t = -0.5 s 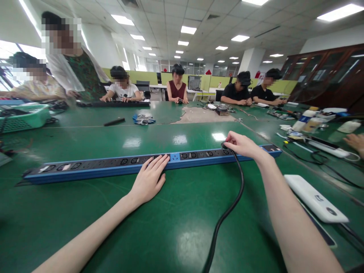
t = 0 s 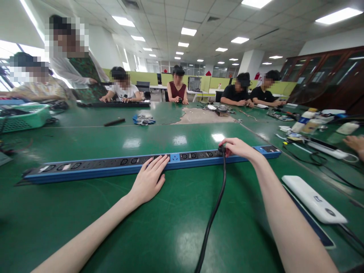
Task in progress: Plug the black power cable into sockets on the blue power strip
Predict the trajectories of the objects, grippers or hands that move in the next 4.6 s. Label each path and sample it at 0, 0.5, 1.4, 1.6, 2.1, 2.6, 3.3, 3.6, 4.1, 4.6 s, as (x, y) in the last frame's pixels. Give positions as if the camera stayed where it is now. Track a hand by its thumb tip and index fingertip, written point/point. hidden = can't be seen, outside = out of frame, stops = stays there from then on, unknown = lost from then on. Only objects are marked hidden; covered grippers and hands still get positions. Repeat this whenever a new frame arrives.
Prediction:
black power cable: (218, 202) (197, 192) (203, 191) (203, 190) (202, 191) (203, 189) (221, 180) (219, 183) (211, 187) (211, 189)
right hand: (224, 147)/(220, 148) (219, 145)/(228, 145) (216, 145)/(220, 148) (215, 145)/(219, 148) (214, 145)/(219, 149) (214, 145)/(220, 148) (232, 127)/(237, 132) (240, 133)/(245, 136) (239, 136)/(241, 138) (245, 141)/(250, 147)

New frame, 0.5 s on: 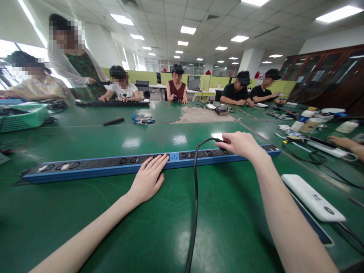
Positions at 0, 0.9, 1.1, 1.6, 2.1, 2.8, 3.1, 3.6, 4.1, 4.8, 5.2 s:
black power cable: (197, 191) (202, 190) (202, 190) (202, 190) (202, 189) (220, 179) (218, 182) (210, 186) (211, 188) (245, 199) (246, 201)
right hand: (218, 144)/(227, 145) (215, 144)/(219, 148) (214, 145)/(218, 148) (213, 145)/(218, 148) (214, 144)/(220, 147) (232, 126)/(236, 132) (239, 133)/(245, 136) (239, 136)/(240, 137) (244, 141)/(250, 146) (240, 148)/(237, 145) (236, 151)/(234, 148)

